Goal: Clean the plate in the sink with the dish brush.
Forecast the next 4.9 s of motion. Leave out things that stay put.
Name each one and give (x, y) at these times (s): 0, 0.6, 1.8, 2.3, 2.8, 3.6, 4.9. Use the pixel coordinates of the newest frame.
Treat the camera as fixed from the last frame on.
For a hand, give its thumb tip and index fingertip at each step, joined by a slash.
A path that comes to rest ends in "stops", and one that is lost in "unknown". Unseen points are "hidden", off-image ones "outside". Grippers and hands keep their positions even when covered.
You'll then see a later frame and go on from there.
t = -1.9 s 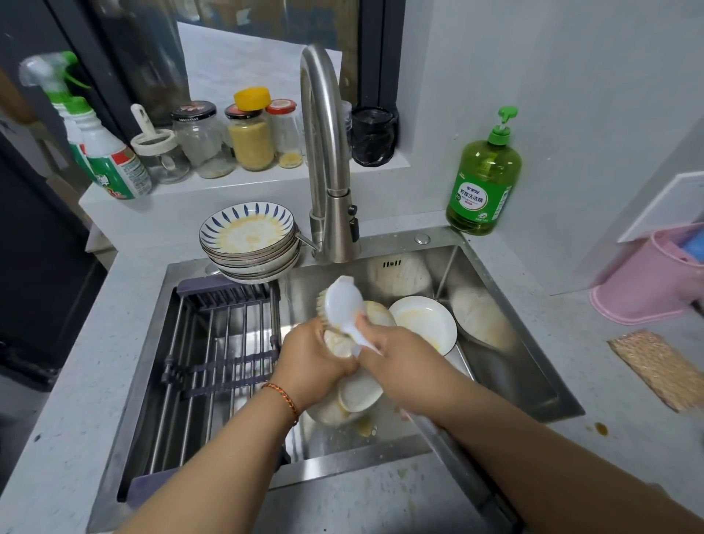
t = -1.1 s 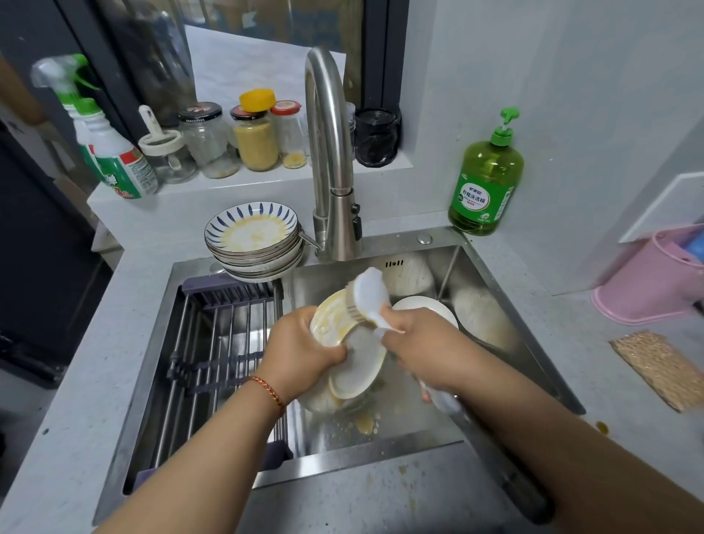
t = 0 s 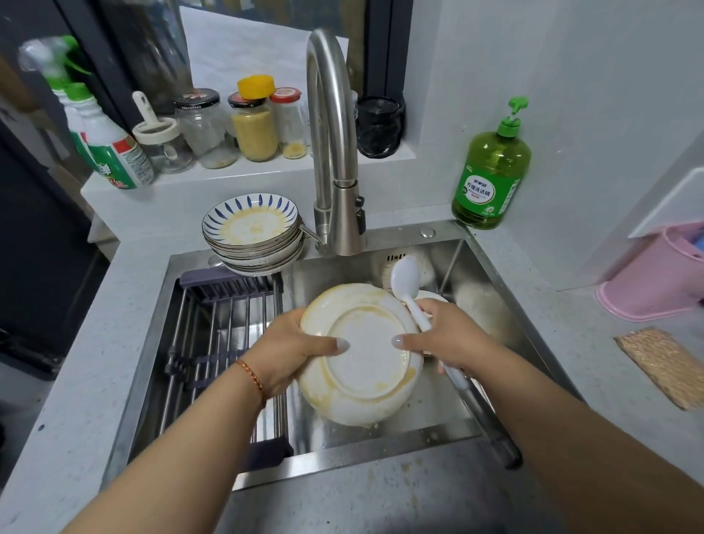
white dish brush with gray handle: (445, 355) (433, 382) (429, 401) (448, 370) (448, 375) (424, 387) (425, 388)
blue-striped plate: (359, 353) (340, 351) (331, 333) (361, 350) (341, 348) (336, 356) (332, 346)
left hand: (347, 353)/(339, 326) (350, 353)/(338, 333) (326, 331)/(306, 313) (347, 357)/(340, 327) (338, 355)/(327, 333) (343, 363)/(335, 340) (324, 343)/(318, 322)
right hand: (391, 340)/(401, 317) (390, 333)/(387, 311) (388, 340)/(393, 357) (390, 338)/(410, 334) (411, 324)/(405, 328) (385, 334)/(383, 327) (386, 336)/(382, 308)

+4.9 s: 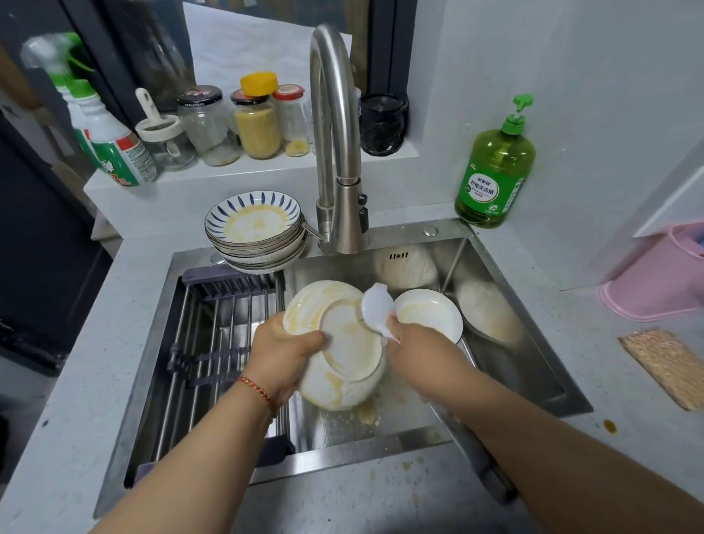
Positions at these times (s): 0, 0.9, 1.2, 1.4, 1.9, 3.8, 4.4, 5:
white dish brush with gray handle: (427, 388) (406, 419) (416, 392) (408, 391) (395, 393) (506, 376) (487, 379) (416, 408)
blue-striped plate: (334, 345) (297, 321) (263, 307) (217, 270) (233, 210) (252, 214) stops
white ribbed plate with dark rim: (428, 318) (428, 318) (428, 318) (428, 318) (428, 318) (429, 313) (425, 320) (391, 350)
left hand: (326, 341)/(320, 320) (289, 324)/(276, 313) (262, 307)/(239, 285) (229, 281)/(200, 270) (238, 225)/(242, 222) (409, 347)/(413, 342) (399, 340)/(408, 335) (338, 332)/(357, 339)
right hand: (388, 335)/(385, 307) (369, 364)/(366, 330) (376, 335)/(362, 320) (371, 336)/(357, 320) (371, 357)/(359, 359) (490, 358)/(478, 335) (467, 356)/(454, 333) (380, 369)/(363, 347)

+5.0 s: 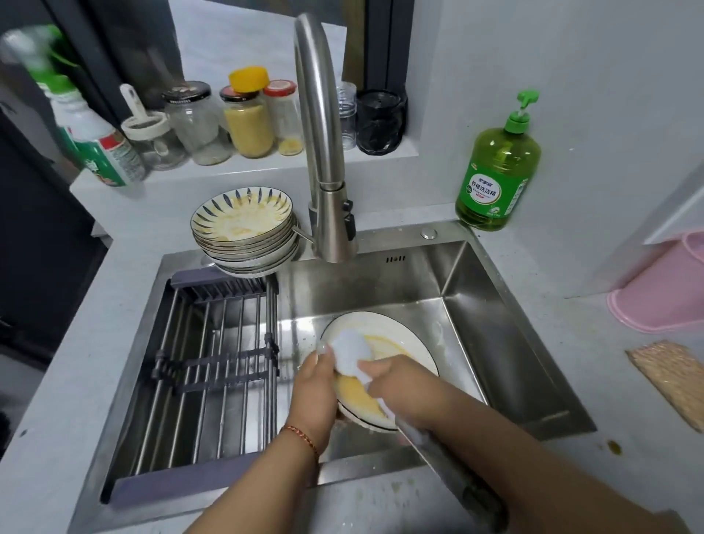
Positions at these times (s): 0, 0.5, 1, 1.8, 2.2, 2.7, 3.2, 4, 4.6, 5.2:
white dish brush with gray handle: (406, 426) (377, 412) (384, 409) (443, 436) (378, 397) (390, 384) (450, 415) (445, 415) (444, 385) (425, 385)
white ribbed plate with dark rim: (378, 367) (368, 371) (363, 364) (334, 357) (363, 359) (356, 356) (331, 355) (336, 353) (361, 353) (354, 352)
left hand: (326, 343)/(346, 350) (312, 337)/(336, 347) (307, 333)/(331, 341) (284, 324)/(306, 329) (309, 326)/(333, 331) (304, 320)/(328, 327) (282, 323)/(304, 328) (290, 315)/(307, 326) (304, 336)/(327, 340) (361, 429)/(367, 384)
right hand: (369, 384)/(352, 359) (349, 367)/(339, 355) (350, 368)/(349, 357) (396, 398)/(392, 399) (345, 351)/(335, 334) (359, 341)/(350, 329) (400, 378)/(398, 378) (401, 379)/(396, 358) (414, 357)/(420, 364) (396, 351)/(399, 356)

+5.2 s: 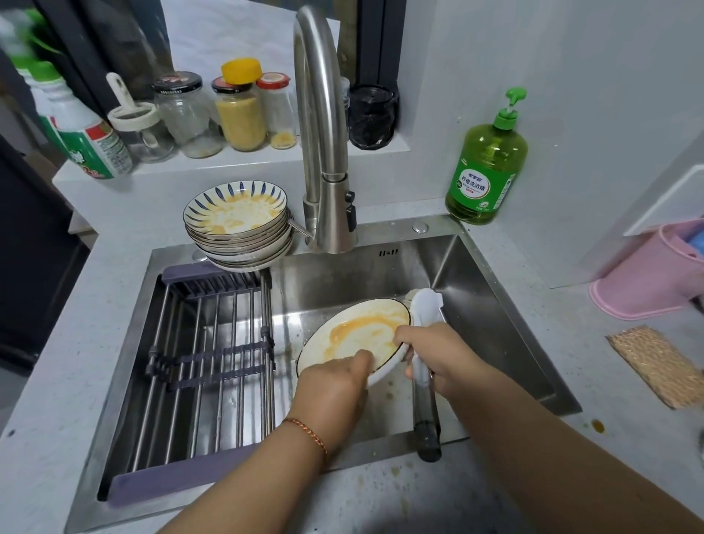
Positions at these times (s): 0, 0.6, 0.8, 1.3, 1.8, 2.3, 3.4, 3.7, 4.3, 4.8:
white dish brush with gray handle: (424, 372) (415, 408) (441, 374) (447, 385) (459, 383) (437, 395) (447, 385) (436, 379) (410, 407) (412, 402)
white ribbed plate with dark rim: (353, 342) (350, 341) (349, 341) (346, 345) (349, 335) (350, 334) (340, 330) (342, 338) (340, 346) (334, 350)
left hand: (360, 417)/(366, 373) (352, 350)/(343, 322) (345, 360)/(340, 328) (348, 361)/(346, 334) (345, 354)/(333, 330) (338, 346)/(321, 315) (336, 343)/(325, 325) (340, 352)/(331, 332) (338, 356)/(332, 337) (338, 354)/(327, 333)
right hand: (394, 340)/(398, 345) (358, 351)/(344, 306) (390, 323)/(381, 293) (383, 334)/(371, 296) (411, 341)/(411, 336) (393, 345)/(399, 351) (408, 329)/(411, 300) (397, 323)/(393, 299) (354, 351)/(339, 311) (357, 350)/(345, 305)

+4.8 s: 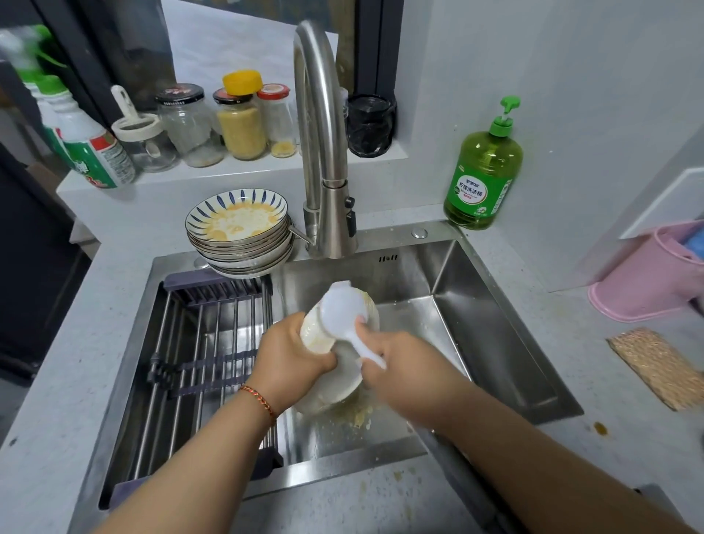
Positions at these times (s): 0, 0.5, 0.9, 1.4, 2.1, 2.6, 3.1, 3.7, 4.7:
white dish brush with gray handle: (414, 405) (416, 401) (426, 390) (438, 382) (406, 404) (429, 394) (423, 413) (437, 378) (430, 387)
white ribbed plate with dark rim: (336, 355) (329, 339) (341, 360) (326, 349) (335, 351) (335, 360) (329, 345) (344, 369) (340, 365)
left hand: (340, 358)/(328, 338) (323, 345)/(304, 324) (328, 355)/(314, 329) (330, 354)/(315, 337) (337, 362)/(329, 346) (341, 371)/(335, 350) (314, 350)/(303, 330) (329, 373)/(325, 346) (339, 376)/(326, 347)
right hand: (359, 354)/(346, 309) (377, 356)/(396, 358) (381, 360)/(401, 352) (405, 329)/(401, 331) (356, 356)/(347, 324) (373, 350)/(368, 351) (380, 358)/(397, 372) (387, 363)/(406, 339) (383, 330)/(381, 296)

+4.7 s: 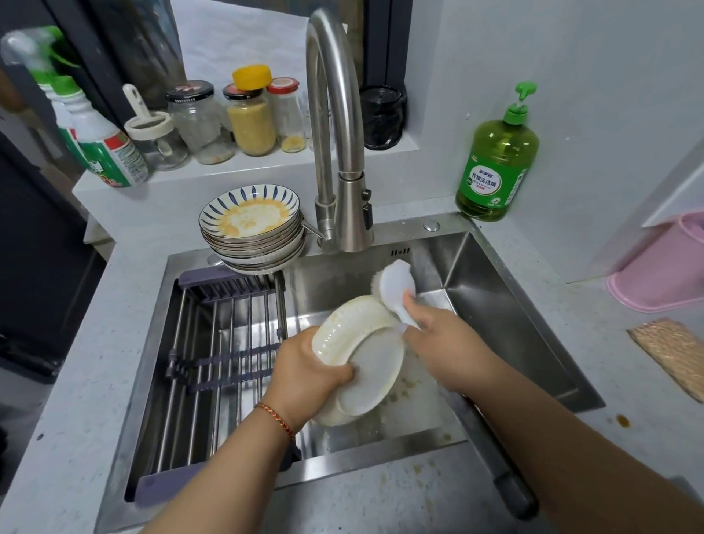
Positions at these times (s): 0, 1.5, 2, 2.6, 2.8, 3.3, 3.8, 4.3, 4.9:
white dish brush with gray handle: (449, 380) (440, 398) (430, 395) (415, 416) (437, 421) (443, 412) (408, 448) (466, 396) (441, 399)
white ribbed plate with dark rim: (357, 359) (350, 353) (350, 348) (338, 343) (331, 339) (328, 341) (326, 336) (327, 325) (356, 346)
left hand: (357, 370)/(343, 341) (342, 347)/(336, 325) (344, 346)/(342, 322) (332, 341)/(328, 318) (324, 337)/(319, 314) (317, 335)/(311, 317) (313, 329)/(303, 325) (315, 336)/(307, 310) (349, 373)/(351, 334)
right hand: (400, 323)/(396, 290) (395, 339)/(392, 301) (383, 339)/(379, 297) (367, 362)/(357, 321) (395, 366)/(385, 328) (396, 363)/(387, 325) (362, 388)/(352, 337) (415, 344)/(404, 314) (387, 345)/(373, 301)

